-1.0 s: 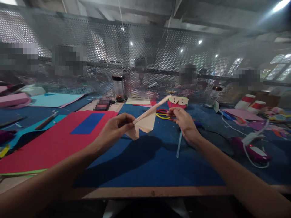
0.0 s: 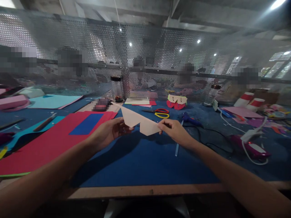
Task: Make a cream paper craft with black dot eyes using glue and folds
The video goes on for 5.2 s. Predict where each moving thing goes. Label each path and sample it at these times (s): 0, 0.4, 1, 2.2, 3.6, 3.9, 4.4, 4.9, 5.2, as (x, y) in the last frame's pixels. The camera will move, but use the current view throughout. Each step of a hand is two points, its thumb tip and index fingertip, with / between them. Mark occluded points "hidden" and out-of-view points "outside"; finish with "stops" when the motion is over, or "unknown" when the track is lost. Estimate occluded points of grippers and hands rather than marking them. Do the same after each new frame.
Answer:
folded cream paper craft: (140, 121) (140, 127) (139, 127) (135, 118) (141, 118) (142, 117) stops
left hand: (126, 120)/(132, 120) (133, 130)/(134, 125) (135, 130)/(134, 125) (142, 127)/(139, 130) (148, 138)/(145, 136) (148, 140)/(146, 136) (149, 141)/(146, 137) (151, 136)/(146, 139) (148, 132)/(145, 135)
right hand: (158, 125)/(158, 130) (157, 128)/(158, 133) (157, 128)/(158, 134) (158, 131)/(152, 126) (151, 139)/(148, 138) (149, 140)/(148, 138) (149, 140)/(149, 137) (149, 139)/(150, 134) (152, 131)/(158, 125)

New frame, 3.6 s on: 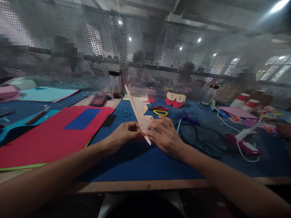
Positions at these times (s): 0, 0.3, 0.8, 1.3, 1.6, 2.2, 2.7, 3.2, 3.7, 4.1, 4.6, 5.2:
left hand: (146, 134)/(143, 132) (146, 136)/(145, 133) (147, 137)/(144, 134) (149, 132)/(144, 135) (146, 128)/(143, 131) (147, 130)/(143, 134) stops
right hand: (149, 135)/(146, 134) (147, 136)/(146, 135) (147, 136)/(147, 134) (147, 135)/(148, 131) (150, 127)/(156, 122) (145, 133)/(144, 136) (144, 133)/(144, 136) (144, 133)/(145, 137) (145, 134)/(145, 138) (146, 131)/(145, 138) (147, 129)/(146, 136) (145, 136)/(146, 141)

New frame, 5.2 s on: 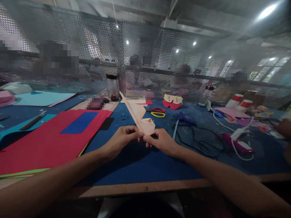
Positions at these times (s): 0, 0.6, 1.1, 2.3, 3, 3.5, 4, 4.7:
folded cream paper craft: (140, 118) (141, 119) (140, 120) (141, 122) (151, 143) (151, 146) (149, 147) (148, 151)
left hand: (144, 133)/(141, 139) (142, 128)/(139, 134) (141, 127)/(139, 132) (141, 129)/(138, 133) (149, 147)/(147, 149) (152, 136)/(150, 139) (153, 127)/(148, 133) (150, 131)/(145, 137)
right hand: (143, 138)/(144, 144) (142, 135)/(142, 145) (142, 136)/(141, 144) (140, 140)/(141, 147) (152, 121)/(150, 124) (151, 123)/(150, 127) (153, 121)/(151, 126) (150, 124)/(149, 129)

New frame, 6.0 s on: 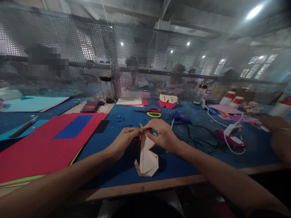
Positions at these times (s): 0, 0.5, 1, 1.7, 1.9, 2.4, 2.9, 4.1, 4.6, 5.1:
folded cream paper craft: (146, 152) (143, 153) (141, 151) (141, 152) (141, 149) stops
left hand: (144, 132)/(144, 138) (144, 132)/(145, 137) (146, 134)/(148, 136) (148, 135)/(147, 132) (150, 140)/(146, 137) (149, 140)/(144, 142) (148, 137)/(144, 141) (149, 137)/(144, 142) (149, 137)/(143, 142) (147, 134)/(143, 141)
right hand: (145, 131)/(143, 132) (145, 132)/(142, 132) (145, 133)/(143, 132) (145, 130)/(146, 133) (146, 128)/(147, 131) (145, 129)/(146, 133) (146, 127)/(149, 132) (147, 127)/(150, 133) (145, 129)/(147, 133) (145, 126)/(148, 135)

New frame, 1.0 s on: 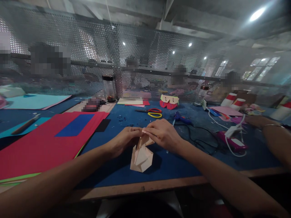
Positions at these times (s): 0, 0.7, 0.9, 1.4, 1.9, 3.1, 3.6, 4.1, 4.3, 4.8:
folded cream paper craft: (142, 151) (142, 152) (142, 149) (142, 148) (142, 146) (143, 146) (143, 147) (142, 148) (143, 148) (142, 145)
left hand: (147, 134)/(149, 137) (149, 135)/(148, 132) (151, 140)/(147, 137) (150, 140)/(145, 142) (149, 137)/(145, 141) (150, 137)/(144, 142) (150, 138)/(144, 142) (148, 134)/(144, 141) (149, 134)/(145, 141) (147, 132)/(142, 139)
right hand: (146, 133)/(144, 132) (146, 130)/(147, 133) (147, 128)/(148, 131) (146, 129)/(147, 133) (147, 127)/(150, 132) (148, 127)/(151, 133) (146, 130)/(148, 133) (146, 126)/(149, 135) (146, 127)/(151, 135) (148, 123)/(152, 134)

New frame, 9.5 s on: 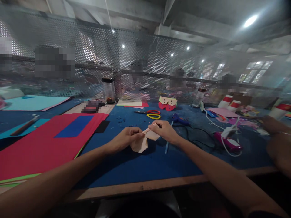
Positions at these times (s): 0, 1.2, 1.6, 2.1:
right hand: (148, 126)/(152, 131) (152, 118)/(155, 130) (151, 119)/(153, 132) (146, 130)/(144, 131)

